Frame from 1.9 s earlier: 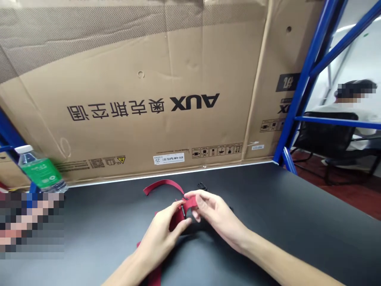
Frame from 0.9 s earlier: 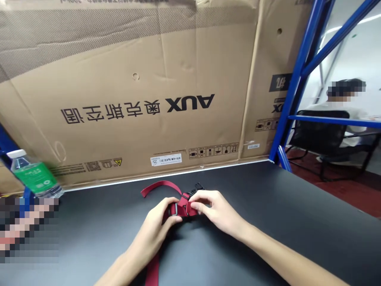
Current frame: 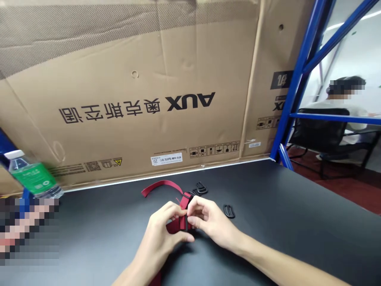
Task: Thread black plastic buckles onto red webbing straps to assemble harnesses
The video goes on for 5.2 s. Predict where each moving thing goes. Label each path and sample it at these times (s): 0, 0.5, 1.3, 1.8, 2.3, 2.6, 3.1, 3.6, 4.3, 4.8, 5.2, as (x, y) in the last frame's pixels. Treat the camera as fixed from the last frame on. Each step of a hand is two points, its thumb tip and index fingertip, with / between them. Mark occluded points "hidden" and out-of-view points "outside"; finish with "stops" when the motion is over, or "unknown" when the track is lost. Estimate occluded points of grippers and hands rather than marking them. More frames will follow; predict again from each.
red webbing strap with black buckles: (182, 223) (183, 217) (184, 217) (180, 217) (178, 217) (179, 219) (181, 220) (179, 215) (182, 207) (199, 249) (199, 249)
red webbing strap: (157, 280) (157, 280) (157, 280) (157, 280) (157, 280) (157, 280) (157, 280) (157, 280) (157, 280) (157, 280) (161, 248)
left hand: (197, 229)/(186, 222) (190, 220)/(194, 207) (181, 223)/(185, 220) (186, 223)/(186, 213) (189, 222)/(186, 215) (191, 223)/(188, 217) (195, 226)/(191, 211) (190, 220)/(187, 206) (178, 204)/(178, 199) (167, 206)/(162, 210) (172, 203)/(167, 211)
right hand: (180, 223)/(190, 217) (184, 213)/(194, 211) (186, 213)/(187, 209) (185, 208)/(187, 213) (182, 218)/(189, 214) (183, 218)/(191, 216) (183, 221)/(193, 212) (186, 210)/(193, 213) (186, 216)/(189, 205) (191, 198)/(190, 202) (206, 200)/(197, 197)

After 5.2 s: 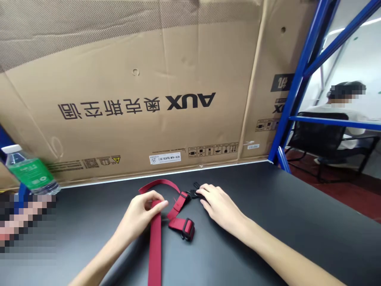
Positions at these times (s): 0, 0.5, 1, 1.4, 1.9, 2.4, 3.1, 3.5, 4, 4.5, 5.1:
red webbing strap: (155, 246) (193, 216) (191, 200) (198, 192) (201, 206) (192, 215) (194, 215) (193, 226) (194, 218) (195, 226) (197, 226)
black plastic slider buckle: (193, 195) (189, 202) (184, 207) (179, 210) (176, 209) hidden hidden hidden (183, 211) (181, 211) (182, 214)
black plastic hook buckle: hidden (190, 207) (183, 225) stops
left hand: (169, 202)/(163, 210) (172, 199)/(165, 201) (180, 215)/(183, 203) (174, 214)/(184, 209) (173, 216)/(179, 201) (175, 214)/(183, 208) (169, 222)/(182, 217) (172, 234)/(191, 223) (171, 199)/(171, 199) (173, 206)/(179, 205) (172, 215)/(186, 198)
right hand: (203, 200)/(194, 197) (192, 203)/(188, 201) (184, 207)/(189, 211) (191, 190)/(195, 197) (188, 204)/(190, 212) (186, 213)/(199, 223) (184, 207)/(199, 222) (179, 212)/(178, 212) (181, 209)/(183, 207) (181, 212)/(184, 207) (182, 208)/(186, 207)

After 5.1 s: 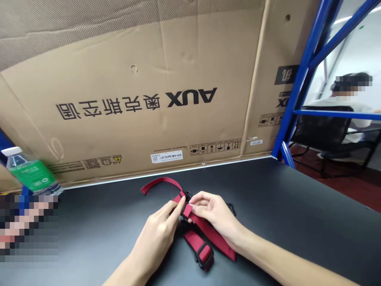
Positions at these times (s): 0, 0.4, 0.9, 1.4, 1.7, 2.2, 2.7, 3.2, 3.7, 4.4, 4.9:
red webbing strap: (202, 226) (198, 221) (170, 217) (187, 230) (177, 228) (174, 221) (178, 222) (176, 221) (178, 214) (182, 207) (181, 214)
black plastic slider buckle: (186, 213) (186, 208) (172, 211) hidden hidden hidden hidden hidden (181, 213) (179, 207) (184, 213)
black plastic hook buckle: (231, 209) (231, 209) (231, 209) (231, 209) (231, 209) (204, 213) (186, 211) (184, 214) hidden hidden hidden
left hand: (176, 214)/(190, 196) (176, 209)/(180, 210) (148, 187)/(156, 201) (193, 230)/(185, 234) (185, 228)/(192, 221) (185, 211)/(185, 220) (191, 214)/(191, 229) (190, 223)/(187, 207) (184, 222)/(186, 212) (181, 214)/(182, 199) (184, 221)/(185, 209)
right hand: (186, 207)/(190, 206) (185, 207)/(190, 207) (188, 212)/(184, 222) (203, 189)/(204, 196) (218, 200)/(217, 196) (198, 209)/(208, 209) (183, 205)/(187, 215) (183, 208)/(191, 221) (191, 194)/(198, 203) (191, 192)/(196, 202) (183, 212)/(193, 224)

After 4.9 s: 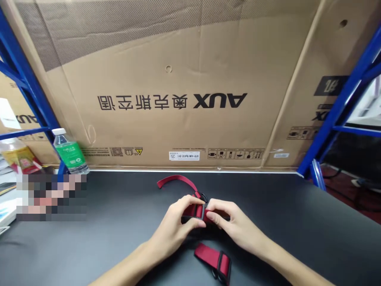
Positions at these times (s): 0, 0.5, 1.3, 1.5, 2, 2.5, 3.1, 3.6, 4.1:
black plastic slider buckle: (202, 211) (202, 217) (196, 216) (192, 210) (199, 214) (202, 211) (208, 217) (205, 212) (206, 210)
left hand: (202, 219)/(203, 207) (209, 228)/(205, 217) (193, 221)/(199, 215) (191, 216)/(194, 211) (201, 221)/(201, 209) (204, 221)/(210, 204) (208, 227)/(215, 204) (205, 220)/(208, 202) (201, 213)/(206, 206)
right hand: (203, 210)/(210, 224) (204, 212)/(211, 230) (210, 210)/(215, 221) (214, 201)/(217, 212) (206, 206)/(207, 207) (204, 208)/(209, 213) (205, 213)/(214, 216) (205, 207)/(207, 208) (200, 217)/(200, 205)

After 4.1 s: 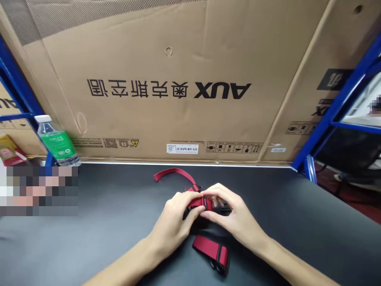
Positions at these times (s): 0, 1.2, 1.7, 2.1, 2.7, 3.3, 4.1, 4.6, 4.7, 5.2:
red webbing strap: (201, 203) (206, 189) (206, 189) (201, 190) (220, 180) stops
curved red webbing strap: (174, 170) (174, 170) (174, 170) (174, 170) (174, 170) (175, 169) (249, 172) (256, 200) (256, 203) (232, 212)
folded red strap with black buckles: (195, 189) (195, 189) (195, 189) (191, 195) (199, 202) (209, 192) (214, 187) stops
black plastic hook buckle: (223, 210) hidden (203, 199) hidden hidden hidden hidden hidden hidden hidden
black plastic hook buckle: hidden (180, 211) (203, 227) stops
black plastic slider buckle: hidden (226, 207) (214, 211) hidden hidden (220, 207) (220, 207) (214, 203) (211, 202) (196, 203)
left hand: (200, 206)/(205, 199) (185, 211)/(178, 210) (194, 205)/(194, 204) (183, 201)/(186, 198) (183, 205)/(198, 206) (175, 185)/(189, 178) (241, 182)/(243, 173) (217, 209)/(222, 200) (210, 206)/(218, 194) (191, 209)/(200, 190)
right hand: (200, 210)/(199, 199) (217, 190)/(211, 181) (211, 206)/(205, 202) (208, 208)/(197, 202) (208, 204)/(197, 194) (218, 191)/(215, 197) (238, 171)/(233, 172) (238, 167)/(232, 167) (234, 170)/(228, 165) (207, 201)/(202, 202)

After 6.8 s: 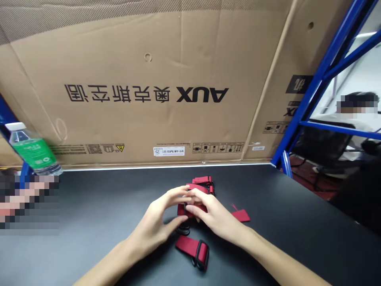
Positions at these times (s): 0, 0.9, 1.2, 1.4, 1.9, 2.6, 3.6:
curved red webbing strap: (202, 212) (198, 221) (199, 223) (199, 228) (203, 231) (203, 228) (171, 200)
left hand: (185, 217)/(189, 194) (174, 198)/(180, 197) (172, 204)/(184, 190) (175, 207)/(188, 191) (178, 212)/(190, 194) (185, 211)/(181, 212) (169, 194)/(174, 193)
right hand: (184, 206)/(182, 206) (183, 204)/(187, 203) (182, 205)/(186, 204) (182, 204)/(186, 204) (183, 204)/(188, 203) (186, 205)/(187, 203) (181, 234)/(179, 227)

